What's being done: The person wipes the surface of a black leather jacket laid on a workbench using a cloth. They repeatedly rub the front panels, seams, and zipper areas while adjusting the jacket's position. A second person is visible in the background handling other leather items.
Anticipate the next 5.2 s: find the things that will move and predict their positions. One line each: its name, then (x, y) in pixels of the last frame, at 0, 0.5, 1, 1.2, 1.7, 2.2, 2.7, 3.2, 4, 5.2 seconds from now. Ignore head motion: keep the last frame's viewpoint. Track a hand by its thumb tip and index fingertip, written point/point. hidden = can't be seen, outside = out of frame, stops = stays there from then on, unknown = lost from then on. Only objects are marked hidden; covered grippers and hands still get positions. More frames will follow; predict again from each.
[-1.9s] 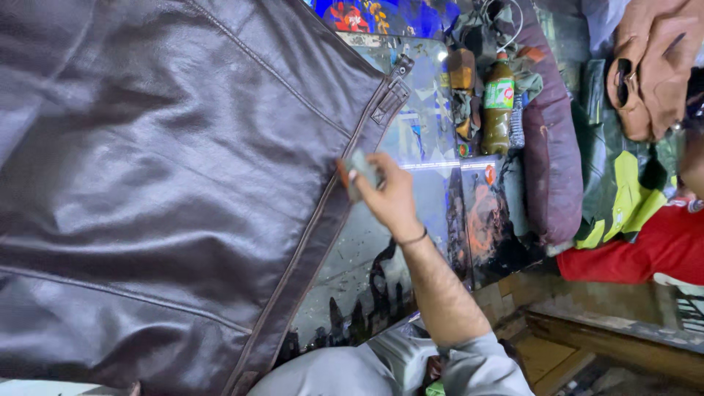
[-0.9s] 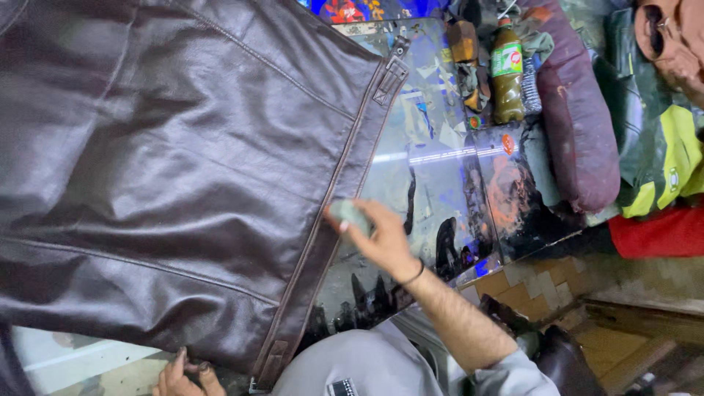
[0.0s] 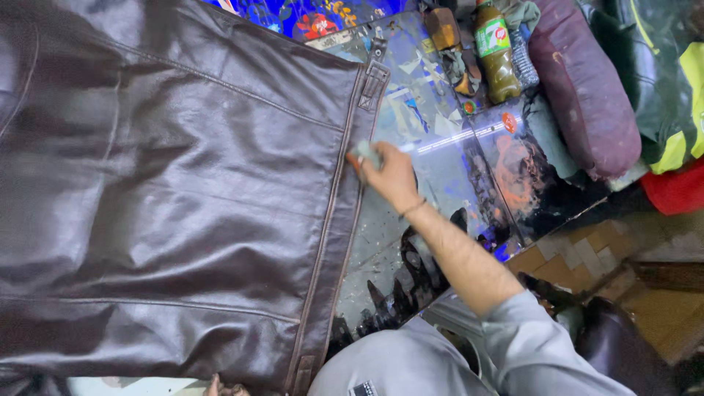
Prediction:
dark leather jacket: (160, 187) (160, 186) (167, 202) (154, 212) (174, 237) (198, 249) (221, 253) (211, 249) (144, 223) (239, 134)
grey-green cloth with orange stain: (364, 155) (352, 259) (356, 231) (354, 242) (352, 253) (345, 270) (325, 368) (329, 327) (384, 156) (469, 187)
left hand: (238, 364)/(222, 356) (288, 385)/(278, 377) outside outside outside/(285, 395) outside/(281, 390) outside/(284, 390) outside/(288, 393) (324, 357)/(316, 344) (374, 160)/(362, 154)
right hand: (364, 163)/(371, 152) (352, 259)/(354, 241) (358, 239)/(362, 227) (354, 251)/(357, 233) (374, 247)/(352, 251) (361, 275)/(337, 277) (349, 353)/(322, 365) (353, 321)/(328, 330) (399, 157)/(381, 153) (468, 189)/(479, 174)

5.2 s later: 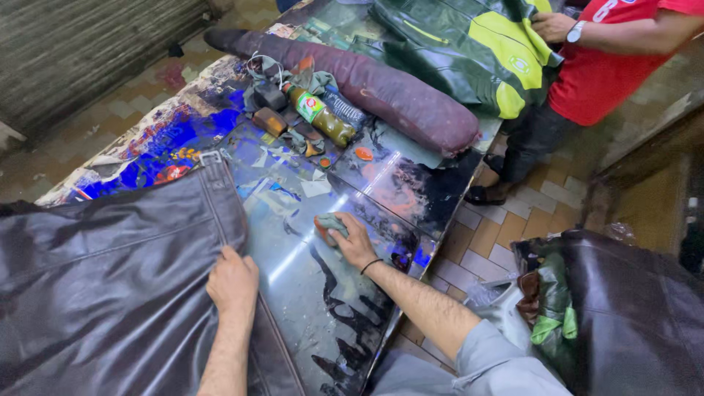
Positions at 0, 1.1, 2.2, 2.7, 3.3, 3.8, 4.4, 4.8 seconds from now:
dark leather jacket: (93, 308) (135, 363) (157, 346) (163, 345) (177, 340) (178, 340) (171, 339) (158, 327)
grey-green cloth with orange stain: (330, 228) (345, 215) (327, 285) (330, 287) (350, 281) (341, 304) (340, 301) (346, 237)
left hand: (241, 253)/(227, 255) (333, 359)/(322, 352) (297, 315)/(296, 315) (301, 315)/(298, 313) (327, 350)/(320, 345) (332, 327)/(320, 315) (334, 330)/(322, 320) (317, 365)/(287, 381)
right hand: (329, 230)/(331, 214) (346, 217)/(343, 202) (330, 289)/(319, 277) (332, 290)/(322, 276) (353, 285)/(342, 270) (344, 302)/(330, 288) (341, 301)/(330, 289) (345, 239)/(340, 226)

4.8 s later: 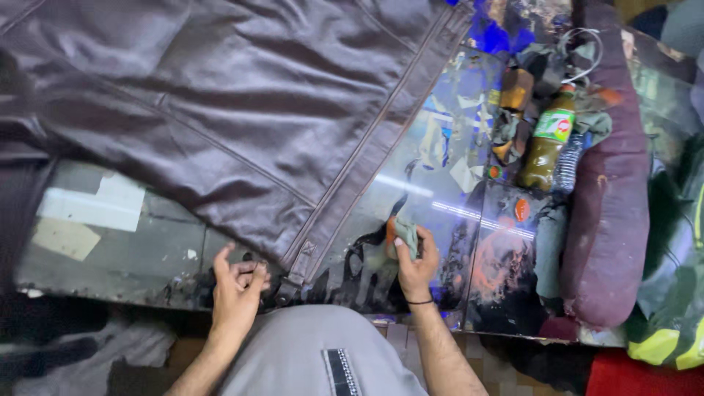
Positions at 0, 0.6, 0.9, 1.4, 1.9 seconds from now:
dark leather jacket: (231, 88) (169, 117) (188, 123) (203, 112) (197, 116)
grey-green cloth with orange stain: (403, 238) (411, 246) (413, 247) (414, 247) (429, 175)
left hand: (262, 267)/(236, 243) (145, 288)/(129, 264) (262, 250)/(256, 226) (406, 164)/(412, 157) (387, 166)/(396, 162)
right hand: (400, 238)/(411, 225) (413, 250)/(424, 238) (414, 249)/(424, 238) (413, 248)/(423, 237) (428, 175)/(445, 164)

